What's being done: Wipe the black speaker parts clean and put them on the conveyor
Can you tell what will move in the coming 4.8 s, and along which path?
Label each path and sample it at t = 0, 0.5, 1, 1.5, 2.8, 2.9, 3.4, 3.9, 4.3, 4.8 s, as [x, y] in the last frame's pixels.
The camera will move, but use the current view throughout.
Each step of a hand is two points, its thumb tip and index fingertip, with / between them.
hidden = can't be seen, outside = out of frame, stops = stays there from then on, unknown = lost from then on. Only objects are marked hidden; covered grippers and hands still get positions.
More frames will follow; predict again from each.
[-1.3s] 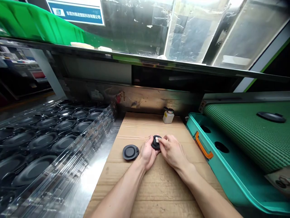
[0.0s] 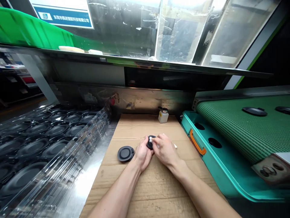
half-round cream sponge: [175, 146] [175, 146] hidden hidden [150, 140] [147, 142] [151, 134] [154, 133] [156, 137] [153, 142]
white cloth: [151, 139] [149, 146] [153, 136] [155, 139] [183, 164] stops
right hand: [152, 144]/[150, 145] [154, 149]/[152, 150] [156, 139]/[154, 139] [155, 144]/[155, 147] [155, 142]/[153, 139] [152, 145]/[149, 140] [151, 143]/[149, 137] [152, 143]/[151, 137] [155, 140]/[156, 132] [153, 144]/[152, 137]

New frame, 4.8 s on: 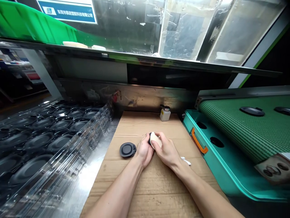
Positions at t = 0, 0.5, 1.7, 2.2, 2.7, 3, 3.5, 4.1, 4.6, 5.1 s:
round black speaker part: [150, 139] [155, 139] [151, 143] [152, 142] [153, 140] [157, 139] [163, 142] [160, 139] [141, 125] [133, 126]
half-round cream sponge: [155, 139] [160, 134] [153, 139] [153, 136] [173, 133] stops
left hand: [150, 133]/[156, 132] [151, 134]/[157, 133] [151, 134]/[157, 133] [152, 134]/[156, 134] [147, 134]/[156, 133] [156, 135]/[158, 134] [168, 149]/[156, 129] [159, 138]/[160, 138] [140, 124]/[136, 120] [132, 125]/[128, 122]
right hand: [155, 140]/[155, 134] [158, 138]/[158, 134] [156, 138]/[156, 136] [157, 138]/[157, 135] [174, 132]/[175, 130] stops

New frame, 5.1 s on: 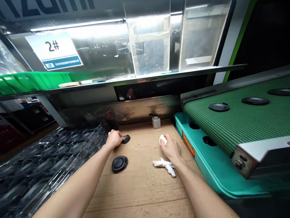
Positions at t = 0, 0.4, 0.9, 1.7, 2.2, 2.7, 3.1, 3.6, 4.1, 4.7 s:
round black speaker part: [219, 107] [219, 107] [219, 100] [144, 150] [139, 150] [143, 149] [144, 148] [141, 150] [142, 149] [143, 148]
half-round cream sponge: [162, 140] [163, 138] [160, 138] [157, 139] [141, 147] [145, 140] [139, 152] [143, 143] [147, 143] [142, 155]
left hand: [125, 138]/[121, 136] [159, 115]/[157, 109] [225, 100]/[216, 100] [139, 146]/[145, 144] [137, 144]/[144, 141] [138, 144]/[145, 140] [138, 144]/[145, 140] [138, 144]/[145, 141] [137, 143]/[143, 140] [139, 144]/[145, 142]
right hand: [163, 140]/[164, 138] [164, 139]/[165, 137] [166, 139]/[166, 137] [156, 140]/[157, 136] [142, 148]/[147, 140] [144, 145]/[148, 138] [141, 147]/[145, 138] [143, 145]/[147, 138] [147, 144]/[150, 141] [142, 149]/[142, 148]

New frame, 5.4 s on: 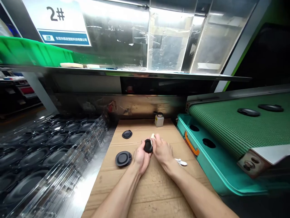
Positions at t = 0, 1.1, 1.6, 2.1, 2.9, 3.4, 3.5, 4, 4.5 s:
round black speaker part: [148, 146] [149, 144] [149, 148] [148, 147] [149, 147] [151, 149] [152, 150] [158, 151] [157, 153]
half-round cream sponge: [153, 139] [151, 151] [155, 156] [151, 147] [153, 140] [165, 141] stops
left hand: [145, 141]/[149, 138] [146, 141]/[152, 140] [147, 141]/[152, 140] [147, 141]/[153, 140] [145, 141]/[151, 140] [146, 142]/[152, 141] [149, 143]/[154, 141] [166, 157]/[156, 135] [162, 153]/[159, 145]
right hand: [151, 144]/[152, 142] [152, 147]/[151, 148] [154, 148]/[152, 150] [153, 144]/[152, 144] [155, 139]/[156, 140] [166, 137]/[166, 138] stops

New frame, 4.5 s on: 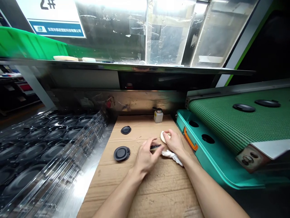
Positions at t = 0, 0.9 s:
round black speaker part: [155, 148] [126, 150]
left hand: [160, 148]/[157, 140] [134, 159]/[133, 138]

